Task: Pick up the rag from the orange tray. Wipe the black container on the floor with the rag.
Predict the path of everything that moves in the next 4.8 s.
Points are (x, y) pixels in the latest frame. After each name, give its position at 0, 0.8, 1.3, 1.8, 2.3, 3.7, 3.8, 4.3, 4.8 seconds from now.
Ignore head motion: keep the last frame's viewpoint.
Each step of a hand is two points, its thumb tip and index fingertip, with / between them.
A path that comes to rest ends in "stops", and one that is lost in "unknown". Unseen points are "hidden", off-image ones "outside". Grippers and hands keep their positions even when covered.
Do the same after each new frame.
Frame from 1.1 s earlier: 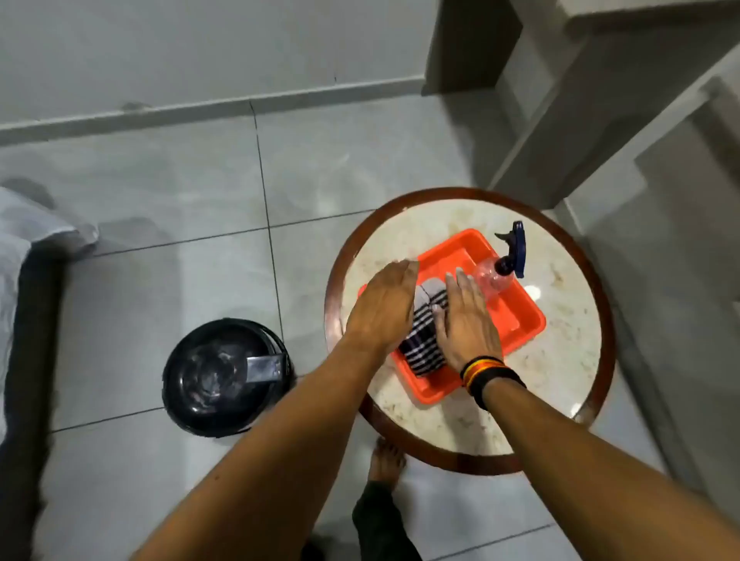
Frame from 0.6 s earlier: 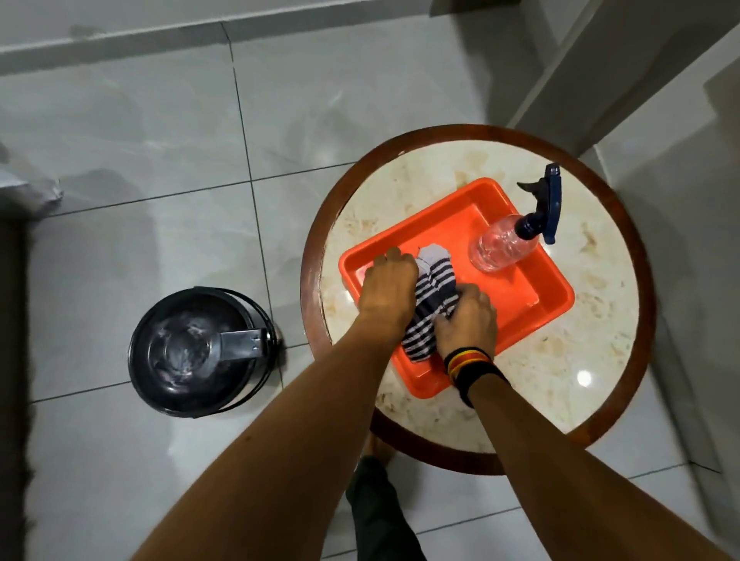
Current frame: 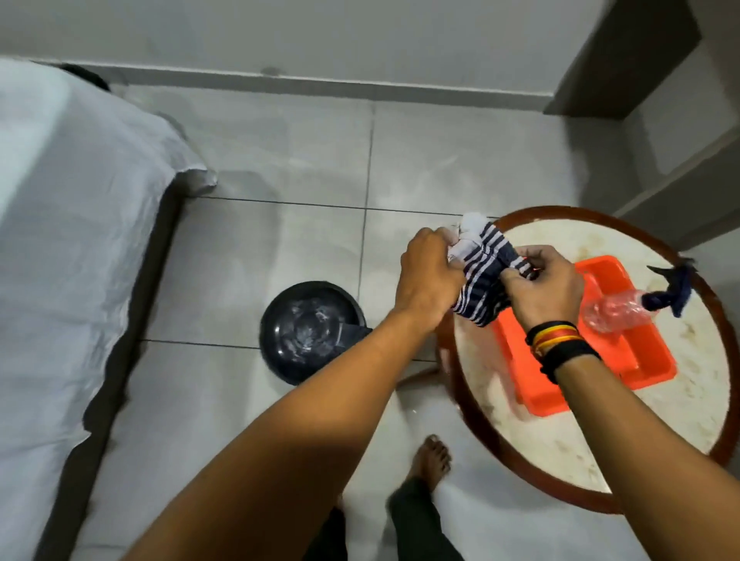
black and white striped rag: (486, 270) (313, 338) (303, 339) (327, 323) (323, 332) (333, 352) (334, 351) (333, 342) (339, 353)
left hand: (452, 259)/(451, 240) (272, 361)/(274, 352) (269, 355)/(269, 356) (270, 354)/(268, 357) (309, 378)/(284, 316) (313, 373)/(279, 317) (315, 374)/(276, 322) (299, 374)/(302, 302) (271, 375)/(312, 303)
right hand: (507, 273)/(509, 257) (318, 335)/(317, 309) (288, 362)/(286, 333) (318, 336)/(325, 312) (309, 348)/(313, 322) (316, 367)/(321, 344) (318, 367)/(321, 344) (330, 363)/(319, 343) (321, 372)/(327, 345)

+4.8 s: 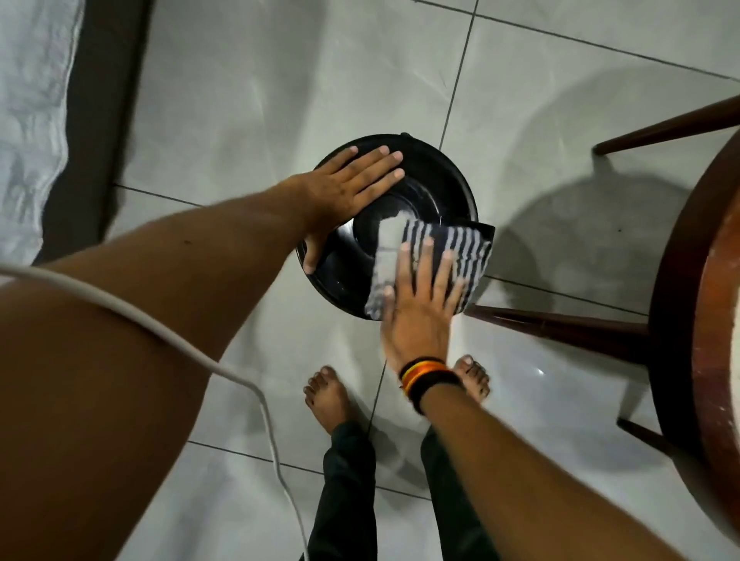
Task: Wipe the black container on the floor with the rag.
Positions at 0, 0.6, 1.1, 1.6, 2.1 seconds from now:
black and white striped rag: (427, 265) (427, 219) (394, 252) (392, 253) (467, 244)
left hand: (309, 282)/(394, 165) (312, 275)/(393, 158) (324, 273)/(392, 148) (346, 261)/(322, 237) (425, 252)/(427, 242)
right hand: (391, 291)/(410, 246) (403, 231)/(421, 191) (354, 284)/(374, 230) (418, 255)/(454, 238) (511, 247)/(524, 240)

